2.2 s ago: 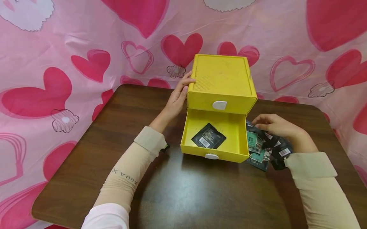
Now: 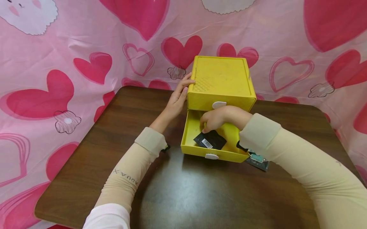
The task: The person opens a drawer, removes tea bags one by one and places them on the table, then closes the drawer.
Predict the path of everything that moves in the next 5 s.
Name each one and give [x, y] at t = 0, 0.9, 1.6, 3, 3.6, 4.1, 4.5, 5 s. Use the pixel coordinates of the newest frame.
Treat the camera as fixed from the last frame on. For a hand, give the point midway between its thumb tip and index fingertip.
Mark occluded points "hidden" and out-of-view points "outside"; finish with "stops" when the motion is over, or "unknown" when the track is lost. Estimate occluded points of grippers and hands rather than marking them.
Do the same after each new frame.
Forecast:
black tea bag with barcode: [210, 140] [211, 139] [216, 136] [245, 127] [255, 129] [259, 133] [253, 136] [250, 137]
right hand: [203, 131] [204, 131] [211, 128] [246, 114] [261, 119] [263, 121] [254, 126] [257, 124]

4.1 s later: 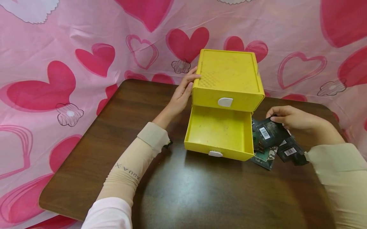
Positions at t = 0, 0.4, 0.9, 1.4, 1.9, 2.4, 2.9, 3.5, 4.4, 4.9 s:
black tea bag with barcode: [271, 132] [263, 136] [260, 137] stops
yellow drawer with white handle: [218, 146] [218, 146] [218, 146] [218, 146] [218, 146] [220, 134] [221, 122] [221, 116] stops
right hand: [270, 119] [261, 124] [264, 122] [266, 136] [257, 161] [249, 149] [245, 131] [240, 124] [222, 134] [221, 143]

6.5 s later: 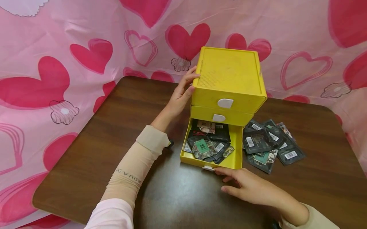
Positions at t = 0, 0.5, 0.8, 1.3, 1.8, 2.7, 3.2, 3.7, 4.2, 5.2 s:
green-label tea bag: [201, 147] [201, 147] [201, 147] [201, 147] [201, 148] [208, 149] [207, 147] [207, 142] [222, 135] [271, 130]
right hand: [217, 182] [222, 148] [209, 134] [195, 137] [192, 141] [198, 141] [199, 136] [204, 128] [225, 120] [283, 116]

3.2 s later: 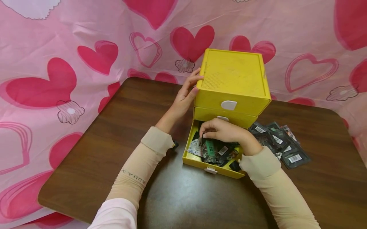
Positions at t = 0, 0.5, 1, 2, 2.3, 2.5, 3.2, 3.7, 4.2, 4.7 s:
green-label tea bag: [210, 149] [210, 144] [225, 137] [274, 133] [272, 136] [269, 142] [265, 142] stops
right hand: [202, 137] [207, 130] [228, 121] [287, 119] [282, 124] [281, 125] [259, 125] [214, 140] [209, 140] [206, 131]

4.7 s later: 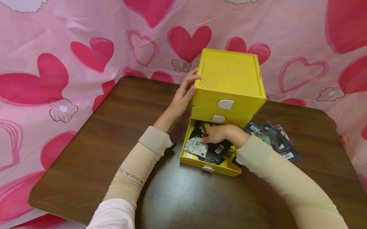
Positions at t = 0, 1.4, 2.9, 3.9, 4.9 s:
beige floral tea bag: [202, 128] [200, 144] [221, 131] [275, 128] [263, 134]
left hand: [198, 82] [198, 81] [197, 88] [194, 94] [193, 96]
right hand: [202, 130] [201, 144] [224, 125] [284, 125] [275, 122]

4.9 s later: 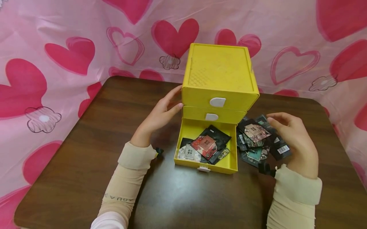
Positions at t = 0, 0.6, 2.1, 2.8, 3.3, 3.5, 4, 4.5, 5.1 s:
red floral tea bag: [206, 145] [206, 145] [199, 148] [203, 147] [212, 140] [219, 137] [240, 130] [259, 129] [259, 130]
right hand: [269, 117] [222, 126] [206, 137] [212, 134] [223, 129] [232, 126] [254, 124] [275, 121] [273, 124]

